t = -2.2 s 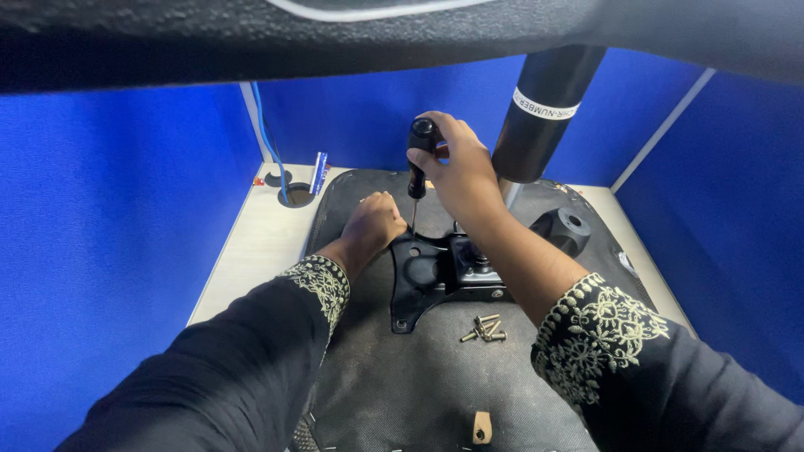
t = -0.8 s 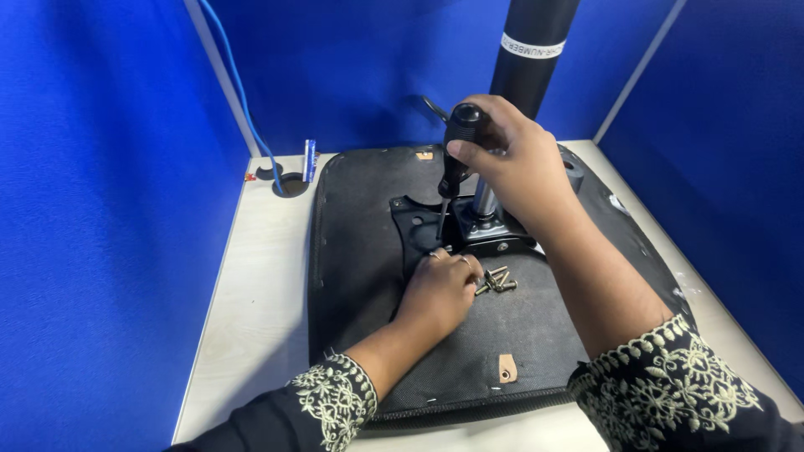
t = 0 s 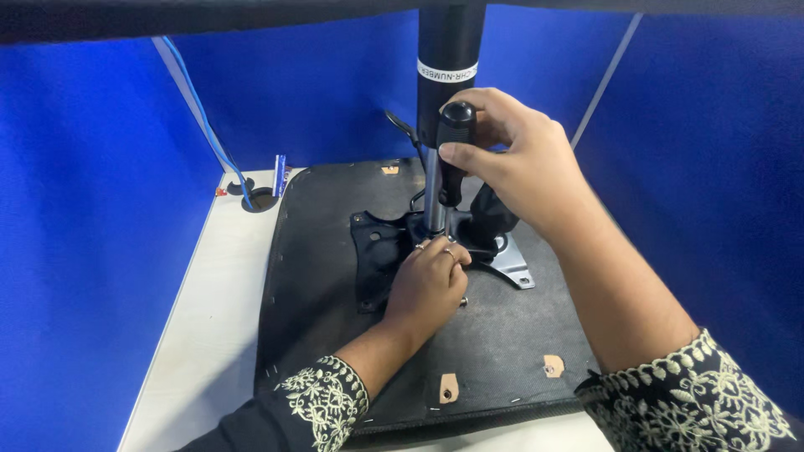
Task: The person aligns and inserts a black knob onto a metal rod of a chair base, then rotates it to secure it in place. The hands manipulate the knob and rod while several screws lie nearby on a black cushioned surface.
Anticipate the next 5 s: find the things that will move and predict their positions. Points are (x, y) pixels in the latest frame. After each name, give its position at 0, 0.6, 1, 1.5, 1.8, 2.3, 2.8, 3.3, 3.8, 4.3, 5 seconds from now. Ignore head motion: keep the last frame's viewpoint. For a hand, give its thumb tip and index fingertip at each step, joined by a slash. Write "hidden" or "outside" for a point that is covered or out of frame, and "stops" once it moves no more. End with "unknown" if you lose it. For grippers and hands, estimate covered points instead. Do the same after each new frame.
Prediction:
black-handled screwdriver: (452, 173) (504, 138) (475, 175) (478, 198) (475, 190) (553, 117) (548, 114) (518, 126) (510, 128) stops
left hand: (455, 266)/(462, 259) (501, 194)/(474, 187) (485, 197)/(473, 194) (488, 212)/(481, 202) (486, 207)/(479, 202) (481, 162)/(488, 143) (472, 160)/(475, 149) (472, 148)/(476, 140) (482, 136)/(487, 122) (502, 122)/(494, 102) (509, 121)/(504, 101)
right hand: (443, 152)/(451, 107) (491, 110)/(506, 56) (470, 149)/(480, 114) (467, 177)/(478, 142) (463, 171)/(473, 138) (554, 83)/(560, 72) (552, 86)/(563, 70) (515, 109)/(529, 83) (508, 110)/(520, 84) (498, 114)/(509, 85) (504, 111)/(515, 86)

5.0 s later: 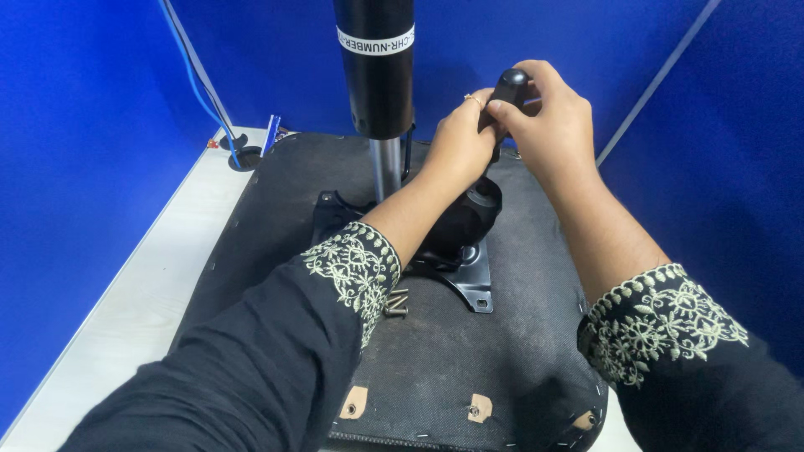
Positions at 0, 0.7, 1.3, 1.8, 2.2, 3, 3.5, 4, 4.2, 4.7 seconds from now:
left hand: (503, 117)/(503, 90) (505, 114)/(499, 89) (515, 128)/(490, 102) (512, 123)/(513, 78) (516, 117)/(498, 92) (504, 123)/(505, 92) (511, 124)/(490, 110) (501, 126)/(496, 92) (504, 115)/(503, 78) (516, 122)/(497, 98)
right hand: (495, 104)/(515, 71) (490, 106)/(514, 71) (493, 90)/(526, 78) (499, 93)/(505, 66) (500, 91)/(507, 62) (495, 93)/(511, 65) (497, 85)/(505, 66) (488, 87)/(512, 72) (491, 87)/(504, 67) (501, 80)/(494, 56)

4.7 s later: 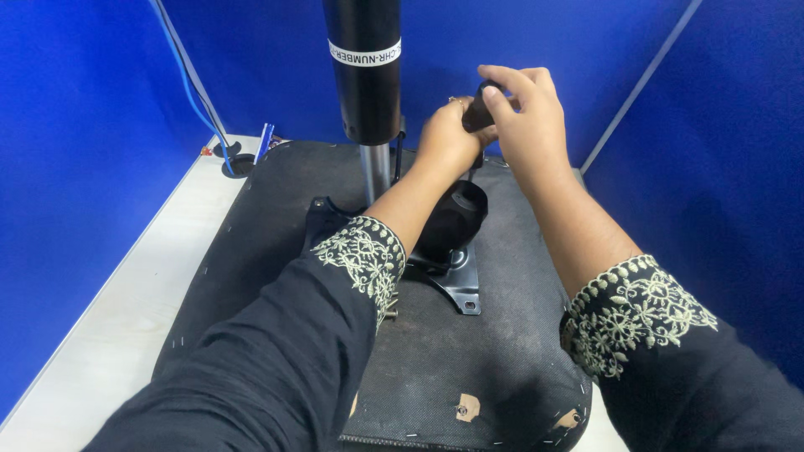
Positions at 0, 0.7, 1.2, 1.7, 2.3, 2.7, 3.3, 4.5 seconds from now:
left hand: (504, 130)/(485, 108) (498, 129)/(481, 103) (488, 122)/(488, 93) (497, 127)/(479, 94) (497, 126)/(479, 95) (507, 116)/(490, 101) (492, 133)/(489, 99) (507, 133)/(486, 107)
right hand: (489, 91)/(482, 69) (478, 102)/(495, 80) (486, 103)/(490, 74) (484, 103)/(492, 78) (492, 103)/(489, 72) (497, 103)/(504, 73) (505, 102)/(498, 75) (503, 100)/(501, 69)

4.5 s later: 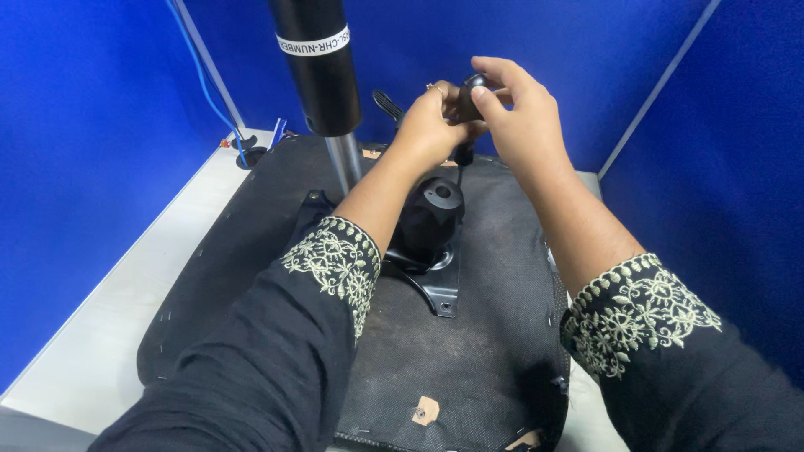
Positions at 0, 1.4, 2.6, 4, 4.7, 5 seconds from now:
left hand: (488, 127)/(469, 100) (483, 124)/(467, 103) (488, 115)/(473, 93) (476, 124)/(468, 88) (472, 124)/(470, 94) (474, 124)/(469, 79)
right hand: (477, 92)/(477, 59) (468, 94)/(499, 68) (468, 100)/(480, 57) (474, 98)/(477, 64) (462, 106)/(479, 70) (472, 106)/(471, 67)

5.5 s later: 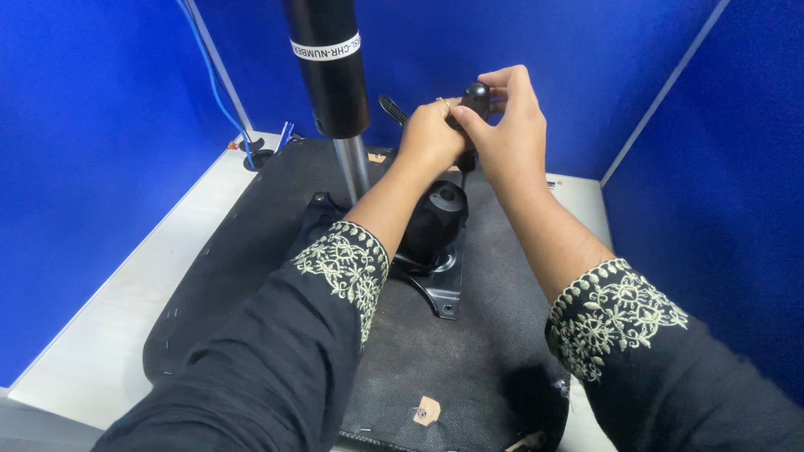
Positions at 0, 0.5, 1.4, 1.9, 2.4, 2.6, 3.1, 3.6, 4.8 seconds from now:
black-handled screwdriver: (469, 141) (469, 138) (476, 139) (479, 142) (475, 138) (474, 138) (474, 143) (469, 141) (433, 159)
left hand: (480, 129)/(473, 105) (477, 124)/(475, 78) (487, 125)/(484, 66) (482, 126)/(482, 97) (487, 124)/(485, 75) (489, 127)/(488, 87) (489, 125)/(476, 94) (482, 132)/(479, 87) (451, 147)/(421, 126)
right hand: (457, 107)/(488, 82) (480, 108)/(495, 75) (479, 108)/(497, 81) (468, 112)/(499, 84) (482, 110)/(502, 80) (481, 109)/(498, 81) (468, 113)/(482, 80) (484, 109)/(495, 90) (623, 83)/(593, 62)

